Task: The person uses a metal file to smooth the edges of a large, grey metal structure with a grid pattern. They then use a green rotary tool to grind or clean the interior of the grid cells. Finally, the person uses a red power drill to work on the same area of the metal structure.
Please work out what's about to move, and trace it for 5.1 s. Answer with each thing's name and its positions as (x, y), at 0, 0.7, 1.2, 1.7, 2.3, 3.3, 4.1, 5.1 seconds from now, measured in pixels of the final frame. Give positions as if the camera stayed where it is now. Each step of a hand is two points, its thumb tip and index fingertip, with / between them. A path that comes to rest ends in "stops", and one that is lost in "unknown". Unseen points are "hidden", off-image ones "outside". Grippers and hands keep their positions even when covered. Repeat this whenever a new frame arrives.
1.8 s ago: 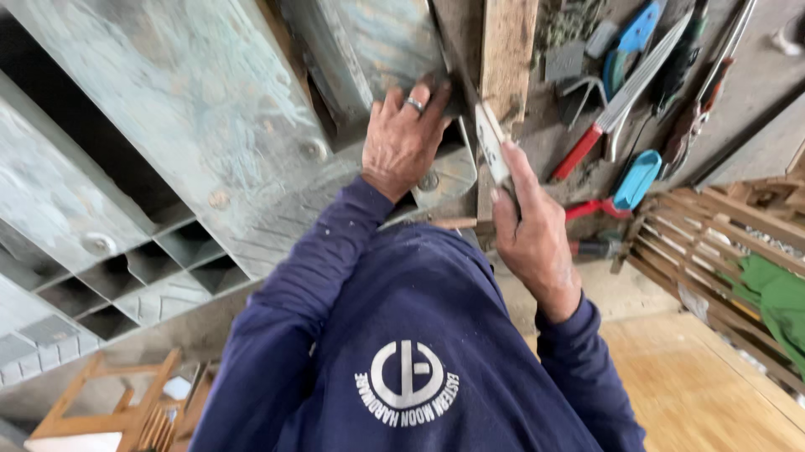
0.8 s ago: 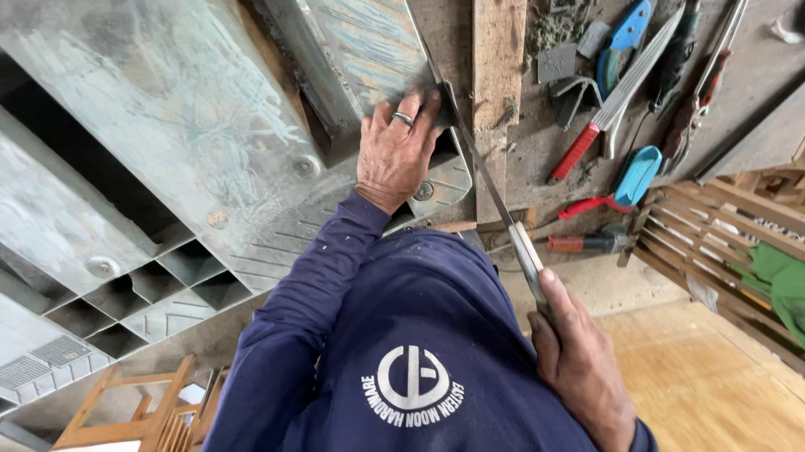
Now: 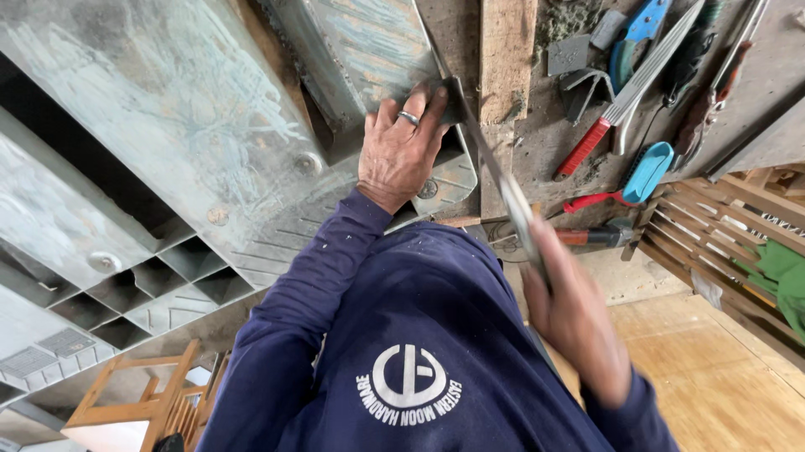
hand saw with white and grey handle: (489, 161) (481, 132) (510, 196) (481, 139) (478, 124) (508, 179) (481, 107) (472, 115)
small grey plastic piece: (447, 100) (452, 105) (450, 99) (447, 105) (451, 107) (454, 100) (450, 99) (435, 79)
left hand: (442, 130)/(442, 87) (442, 135)/(443, 91) (443, 125)/(438, 92) (445, 131)/(442, 90) (446, 133)/(442, 94) (451, 128)/(448, 88) (456, 131)/(454, 103) (434, 120)/(441, 87)
right hand: (526, 269)/(539, 220) (517, 239)/(528, 189) (540, 300)/(556, 249) (508, 240)/(527, 200) (497, 211)/(515, 170) (541, 281)/(555, 230) (503, 203)/(521, 156) (485, 205)/(503, 163)

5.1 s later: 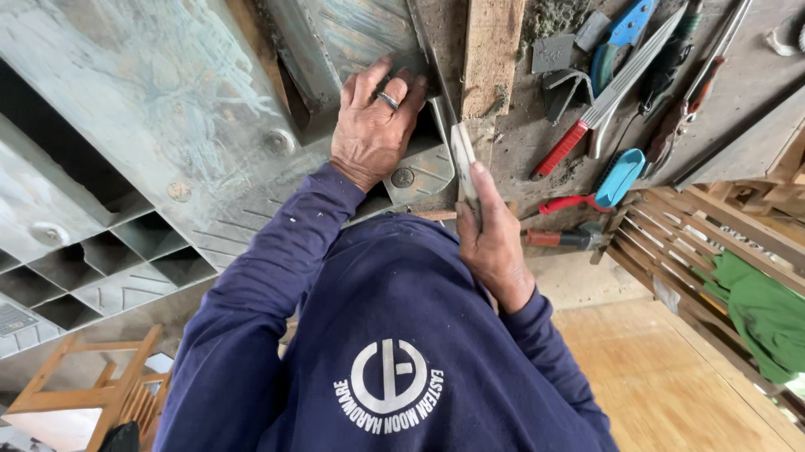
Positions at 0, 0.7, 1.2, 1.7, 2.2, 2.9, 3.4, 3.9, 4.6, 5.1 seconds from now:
hand saw with white and grey handle: (450, 110) (442, 72) (482, 183) (460, 152) (488, 189) (474, 173) (449, 114) (454, 98) (486, 200) (451, 121)
left hand: (414, 113)/(422, 80) (415, 113)/(425, 85) (416, 112)/(426, 84) (417, 104)/(418, 87) (414, 106)/(416, 90) (409, 110)/(415, 94) (411, 106)/(408, 98) (414, 113)/(424, 98) (406, 112)/(412, 94) (411, 105)/(413, 91)
right hand: (460, 201)/(479, 159) (468, 174)/(483, 123) (513, 282)/(529, 233) (487, 260)/(506, 207) (524, 310)/(541, 250) (510, 290)/(529, 232) (467, 213)/(484, 164) (494, 219)/(505, 168) (515, 301)/(532, 250) (476, 228)/(493, 177)

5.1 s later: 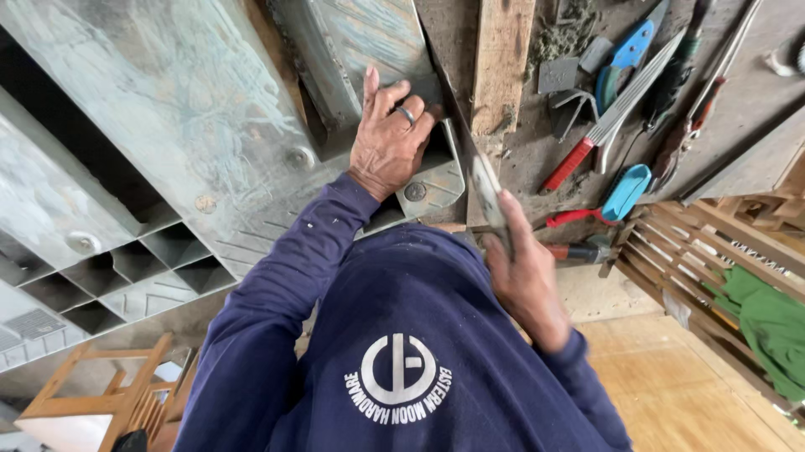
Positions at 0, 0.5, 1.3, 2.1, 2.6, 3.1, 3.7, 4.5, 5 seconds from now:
hand saw with white and grey handle: (468, 142) (463, 117) (479, 170) (463, 132) (458, 95) (515, 85) (481, 34) hidden hidden
small grey plastic piece: (426, 92) (426, 87) (429, 84) (432, 78) (422, 78) (423, 75) (384, 114) (141, 347) (124, 351)
left hand: (429, 126)/(432, 114) (428, 122)/(429, 114) (425, 118)/(432, 109) (423, 118)/(432, 103) (424, 115)/(432, 98) (391, 79)/(383, 50) (397, 123)/(384, 126) (145, 352)/(144, 360) (136, 349)/(127, 363)
right hand: (491, 242)/(507, 195) (500, 205)/(514, 159) (518, 262)/(532, 216) (506, 232)/(520, 178) (500, 191)/(510, 142) (508, 189)/(522, 154) (459, 147)/(452, 117) (231, 321)/(206, 328) (195, 339)/(173, 340)

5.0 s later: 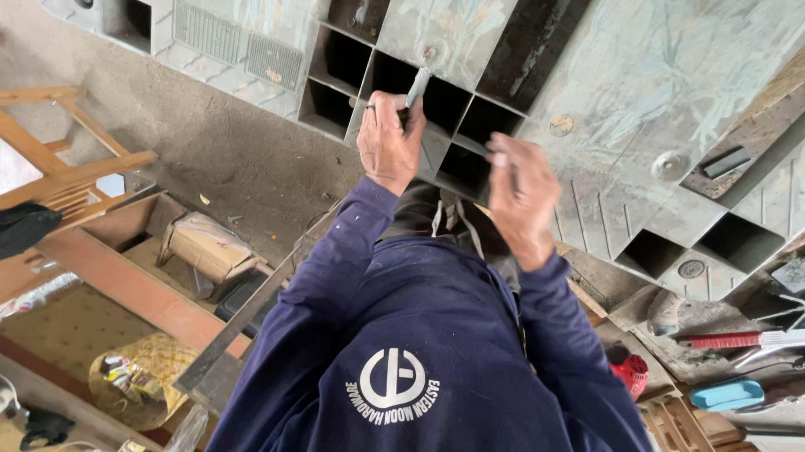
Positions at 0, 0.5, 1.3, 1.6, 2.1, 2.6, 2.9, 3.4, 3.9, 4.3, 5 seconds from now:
small grey plastic piece: (416, 88) (407, 88) (432, 122) (431, 122) (425, 119) (434, 114) (444, 120) (427, 107) hidden hidden (650, 134)
left hand: (419, 98)/(404, 99) (409, 105)/(395, 100) (416, 146)/(412, 135) (416, 144)/(410, 133) (424, 142)/(416, 125) (433, 136)/(430, 120) (440, 134)/(433, 120) (437, 128)/(419, 140) (468, 101)/(447, 100) (689, 100)/(664, 97) (651, 149)/(632, 141)
right hand: (501, 155)/(497, 136) (421, 129)/(420, 82) (439, 147)/(438, 127) (442, 153)/(438, 126) (435, 146)/(432, 113) (440, 143)/(446, 106) (447, 148)/(453, 111) (459, 168)/(466, 125) (803, 358)/outside outside outside

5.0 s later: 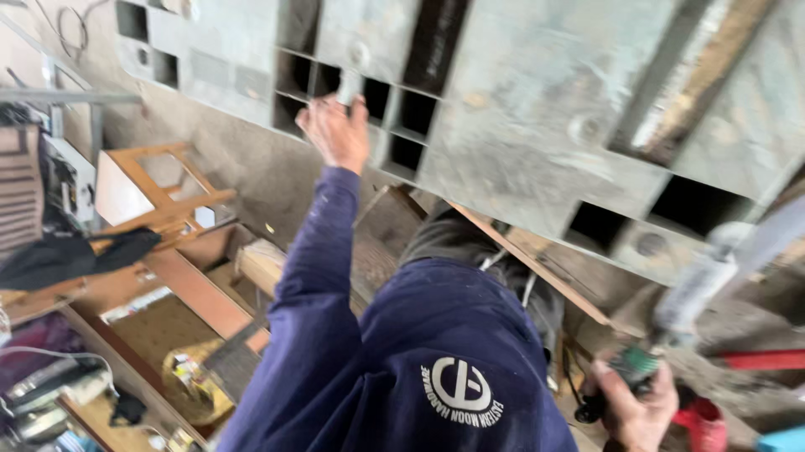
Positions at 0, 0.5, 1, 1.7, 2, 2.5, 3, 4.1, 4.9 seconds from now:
small grey plastic piece: (348, 88) (283, 164) (279, 170) stops
green and black soldering iron: (639, 360) (406, 261) (357, 237) (347, 225) (344, 222) (345, 222) (347, 226) (345, 229) (330, 238)
left hand: (358, 98)/(344, 101) (292, 170)/(282, 167) (287, 174)/(277, 170) (285, 174)/(274, 169) (281, 173)/(272, 170) (281, 172)/(270, 166) (284, 174)/(271, 169) (287, 176)/(275, 168) (289, 186)/(267, 176)
right hand: (600, 365)/(616, 354) (407, 306)/(406, 265) (360, 248)/(363, 274) (353, 227)/(354, 254) (348, 226)/(346, 252) (347, 228)/(339, 248) (348, 232)/(333, 247) (344, 234)/(327, 246) (331, 238)/(324, 242)

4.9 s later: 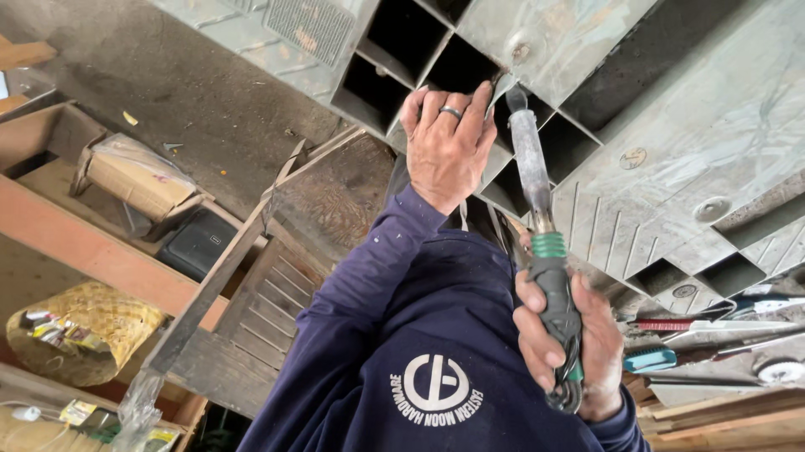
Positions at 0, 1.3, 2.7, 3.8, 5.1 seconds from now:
small grey plastic piece: (498, 92) (481, 84) (477, 82) (473, 80) (468, 55)
green and black soldering iron: (547, 246) (526, 245) (517, 244) (513, 231) (506, 219)
left hand: (490, 114)/(483, 84) (480, 103)/(472, 75) (475, 98)/(468, 71) (470, 97)/(464, 63) (454, 82)/(464, 49)
right hand: (584, 271)/(524, 237) (567, 273)/(510, 235) (547, 275)/(501, 252) (513, 276)/(515, 216) (508, 269)/(509, 210)

